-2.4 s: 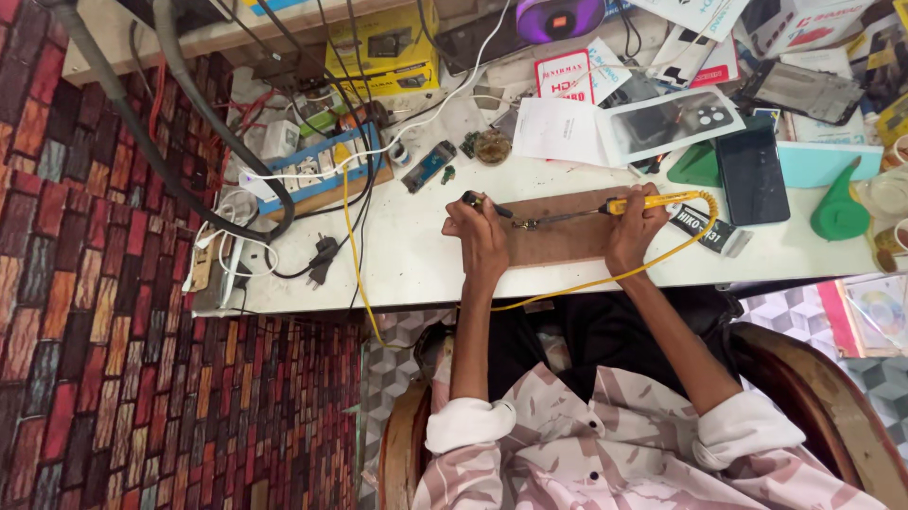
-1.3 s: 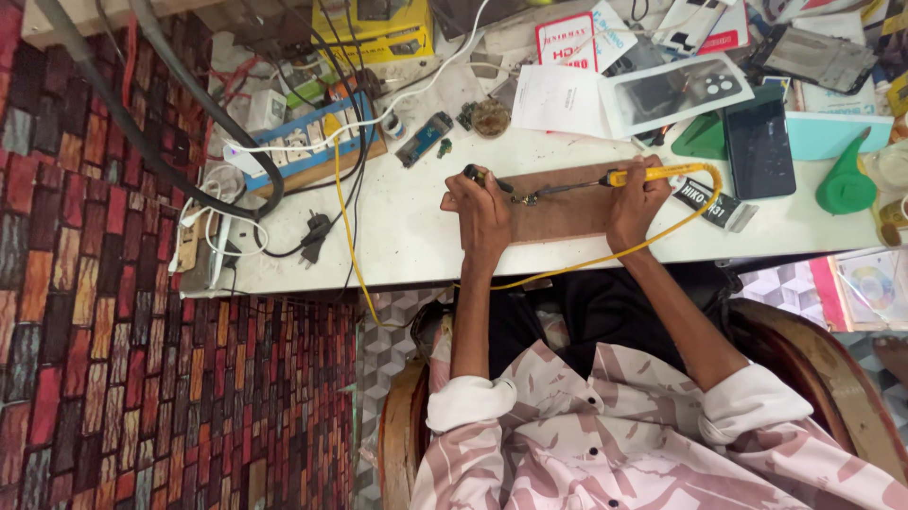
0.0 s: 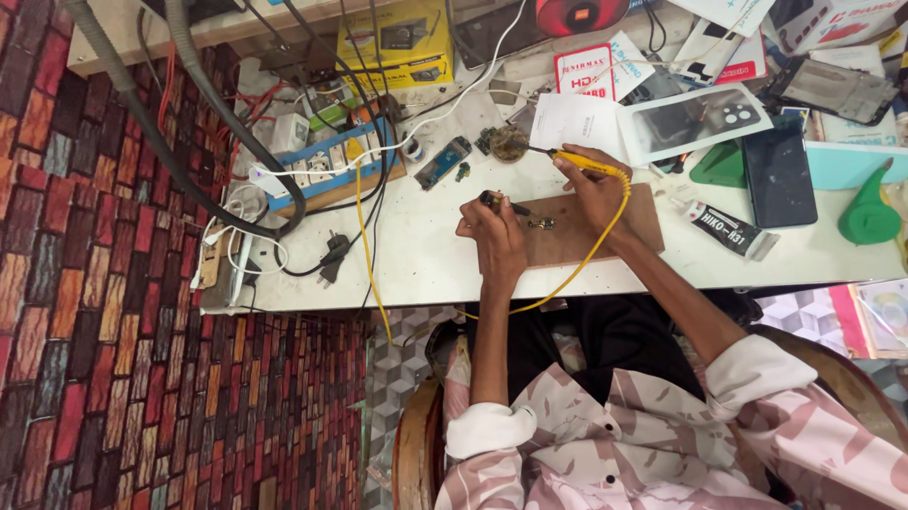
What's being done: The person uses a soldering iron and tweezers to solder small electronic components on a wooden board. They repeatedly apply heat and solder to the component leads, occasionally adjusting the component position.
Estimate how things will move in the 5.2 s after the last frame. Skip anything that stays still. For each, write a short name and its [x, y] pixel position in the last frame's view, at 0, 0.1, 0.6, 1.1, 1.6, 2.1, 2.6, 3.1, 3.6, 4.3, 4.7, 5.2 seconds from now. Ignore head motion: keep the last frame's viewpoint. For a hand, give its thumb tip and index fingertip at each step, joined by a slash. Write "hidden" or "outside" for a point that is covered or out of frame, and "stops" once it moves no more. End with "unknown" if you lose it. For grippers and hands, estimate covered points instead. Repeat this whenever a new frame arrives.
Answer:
yellow soldering iron: [573, 159] [572, 160] [576, 163] [580, 166] [593, 167] [601, 166] [609, 164] [611, 165] [612, 165] [614, 164] [621, 154] [619, 158]
green and black screwdriver: [511, 207] [500, 203] [444, 227] [474, 231] stops
small circuit board component: [542, 222] [542, 222] [542, 222] [542, 222] [557, 231] [546, 223] [548, 225] [554, 227] [563, 233] [573, 238] [565, 252] [557, 244]
left hand: [509, 204]/[498, 198] [490, 201]/[487, 195] [438, 253]/[452, 237] [433, 272]/[457, 236] [549, 241]/[545, 222] [548, 231]/[544, 220] [541, 227]/[530, 220] [552, 228]/[539, 215] [565, 236]/[558, 228] [567, 239]/[558, 227] [554, 260]/[538, 239] [567, 247]/[547, 242]
right hand: [558, 162]/[564, 146] [560, 163]/[564, 147] [563, 164]/[567, 152] [566, 165]/[569, 155] [578, 163]/[579, 154] [589, 162]/[589, 153] [602, 161]/[599, 155] [601, 162]/[600, 155] [606, 161]/[603, 155] [607, 159]/[606, 155] [618, 157]/[620, 145] [634, 153]/[618, 155]

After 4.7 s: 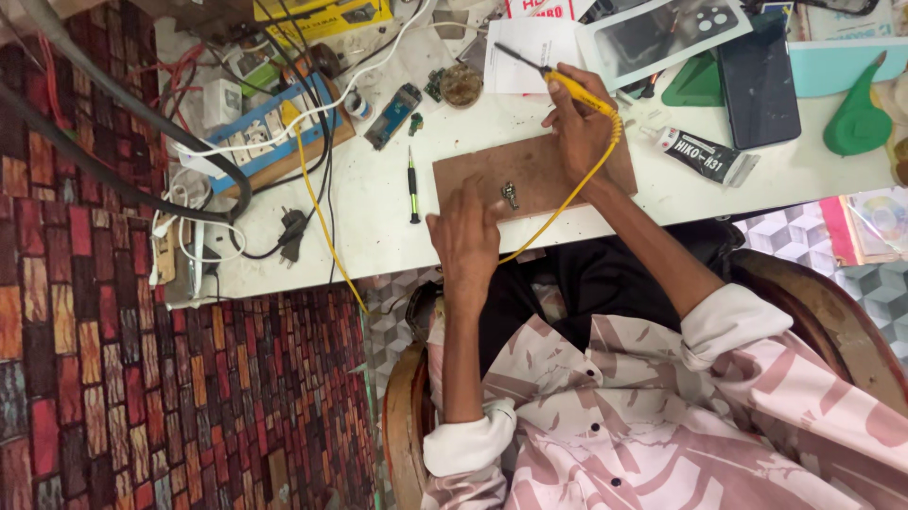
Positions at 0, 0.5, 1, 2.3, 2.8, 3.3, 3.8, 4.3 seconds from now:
yellow soldering iron: [559, 79] [557, 84] [557, 96] [587, 94] [609, 106] [607, 111] [618, 104] [633, 124]
green and black screwdriver: [413, 186] [413, 186] [413, 186] [406, 200] [430, 203] [455, 176] [440, 167] [452, 175]
left hand: [499, 205]/[481, 185] [512, 190]/[492, 186] [472, 193]/[462, 181] [393, 203]/[398, 206] [409, 205]/[420, 207] [433, 181]/[443, 183] [410, 171]/[426, 172] [414, 172]/[433, 170]
right hand: [554, 83]/[559, 69] [571, 76]/[558, 82] [565, 78]/[559, 94] [591, 99]/[591, 79] [630, 104]/[610, 96] [624, 113]/[606, 101] [628, 103]/[613, 94] [661, 106]/[640, 127]

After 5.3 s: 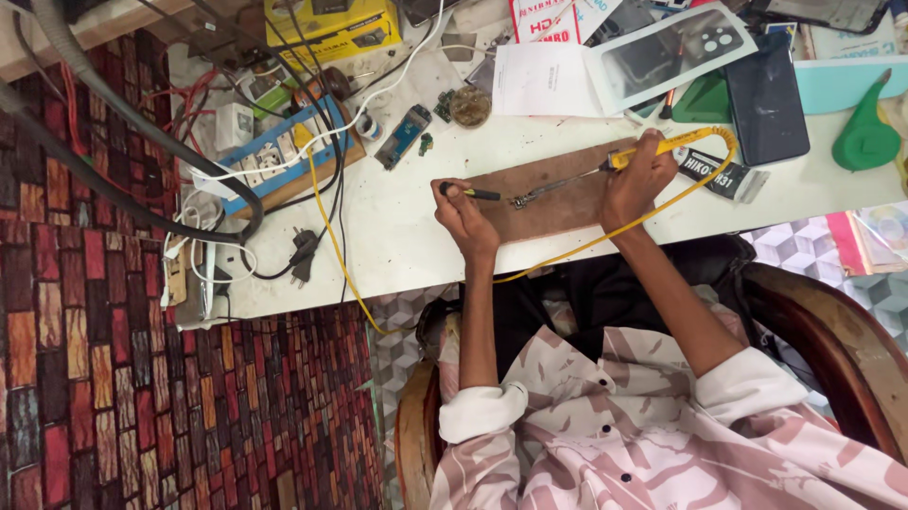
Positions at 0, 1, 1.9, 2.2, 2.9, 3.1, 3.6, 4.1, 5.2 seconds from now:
yellow soldering iron: [624, 159] [611, 157] [608, 160] [607, 159] [599, 154] [570, 152] [545, 147] [553, 145] [625, 128]
left hand: [448, 185]/[467, 189] [447, 183]/[463, 189] [453, 182]/[468, 188] [455, 181]/[471, 185] [464, 174]/[478, 178] [462, 171]/[474, 172] [459, 172]/[471, 175] [454, 172]/[470, 178] [455, 175]/[477, 184]
right hand: [653, 131]/[632, 157] [637, 129]/[617, 149] [632, 131]/[620, 157] [630, 132]/[622, 162] [616, 124]/[613, 154] [566, 123]/[583, 148] [520, 163]/[547, 150] [525, 162]/[547, 147] [654, 113]/[631, 124]

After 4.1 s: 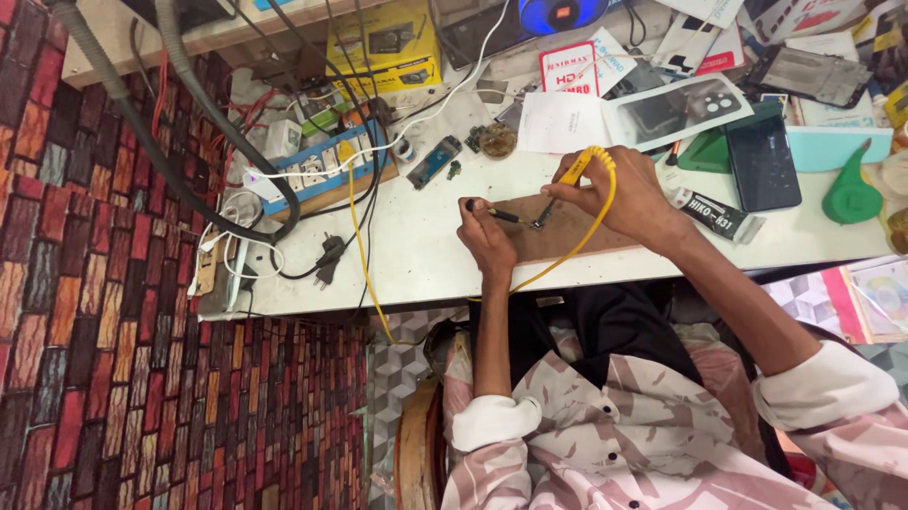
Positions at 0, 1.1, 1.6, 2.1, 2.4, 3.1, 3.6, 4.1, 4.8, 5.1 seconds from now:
yellow soldering iron: [569, 180] [634, 176] [641, 177] [642, 177] [639, 179] [628, 186] [633, 183] [635, 178] [644, 179] [647, 179]
green and black screwdriver: [498, 214] [515, 220] [510, 215] [508, 212] [498, 213] [507, 223] [531, 203] stops
left hand: [476, 199]/[488, 207] [475, 203]/[494, 214] [471, 208]/[490, 214] [475, 207]/[490, 211] [465, 215]/[480, 216] [500, 277]/[505, 243] [539, 237]/[531, 226] [537, 228]/[533, 222] [515, 228]/[496, 232] [544, 242]/[531, 221]
right hand: [542, 191]/[563, 182] [660, 164]/[639, 173] [671, 166]/[642, 175] [680, 161]/[649, 170] [671, 165]/[640, 173] [654, 172]/[636, 187] [662, 171]/[636, 177] [666, 162]/[640, 170] [678, 162]/[644, 173] [681, 164]/[649, 173]

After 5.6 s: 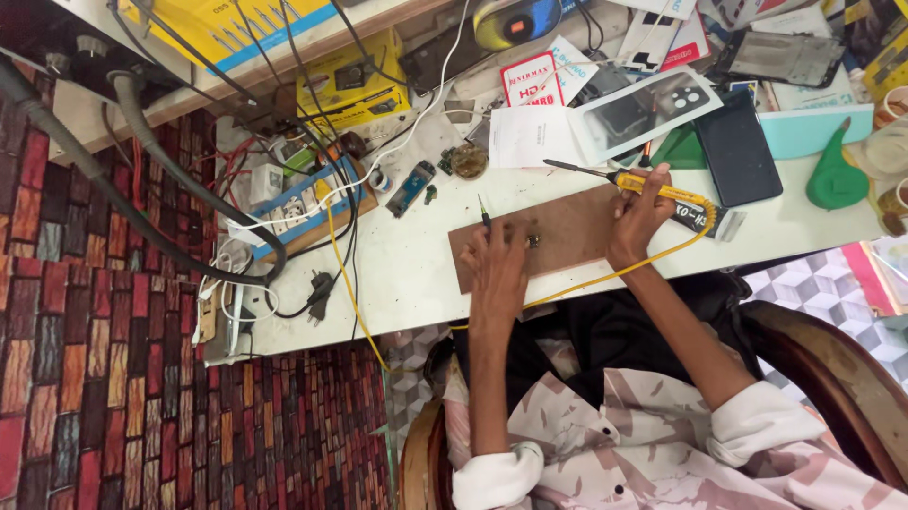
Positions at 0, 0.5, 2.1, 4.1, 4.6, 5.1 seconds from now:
yellow soldering iron: [630, 181] [633, 177] [633, 172] [636, 165] [720, 144] [715, 134]
green and black screwdriver: [487, 222] [487, 222] hidden hidden [460, 257] [427, 278]
left hand: [518, 261]/[520, 230] [481, 265]/[491, 232] [523, 254]/[523, 243] unknown
right hand: [667, 168]/[633, 177] [664, 168]/[637, 172] [657, 161]/[636, 164] [653, 156]/[640, 157] [726, 145]/[730, 138] [726, 144]/[730, 141]

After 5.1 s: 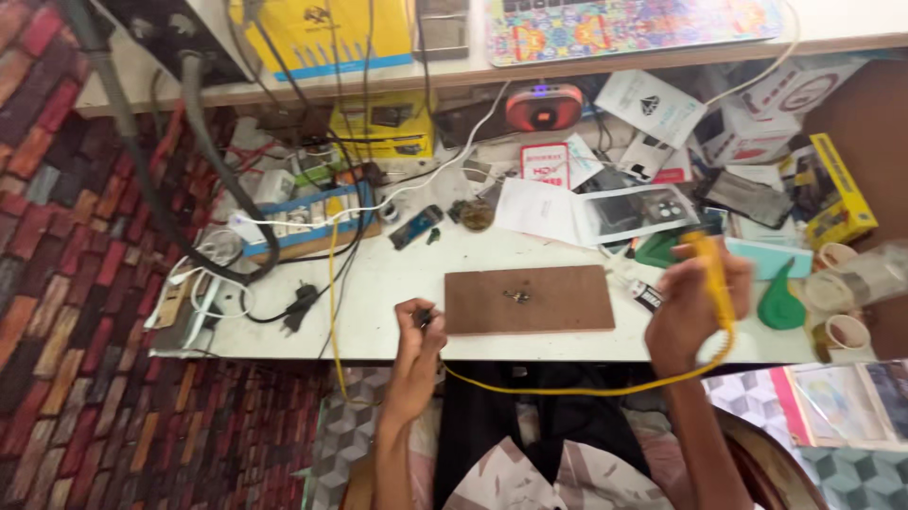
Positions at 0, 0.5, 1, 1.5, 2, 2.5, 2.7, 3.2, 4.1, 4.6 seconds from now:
yellow soldering iron: [702, 249] [602, 262] [610, 289] [610, 300] [613, 299] [603, 290] [601, 287] [594, 276] [606, 274] [603, 267]
green and black screwdriver: [423, 317] [471, 270] [479, 276] [482, 281] [488, 279] [461, 282] [404, 306] [461, 298] [457, 279] [474, 270]
left hand: [438, 320]/[435, 305] [456, 261]/[471, 265] [468, 268]/[484, 276] [474, 272]/[487, 281] [483, 270]/[493, 279] [451, 279]/[457, 276] [360, 333]/[366, 324] [441, 281]/[457, 290] [424, 264]/[442, 264] [453, 264]/[467, 267]
right hand: [712, 259]/[713, 258] [600, 269]/[606, 256] [638, 279]/[613, 283] [634, 285]/[620, 300] [639, 282]/[621, 296] [627, 275]/[613, 284] [622, 273]/[604, 284] [614, 262]/[596, 276] [632, 265]/[612, 277] [624, 266]/[610, 265]

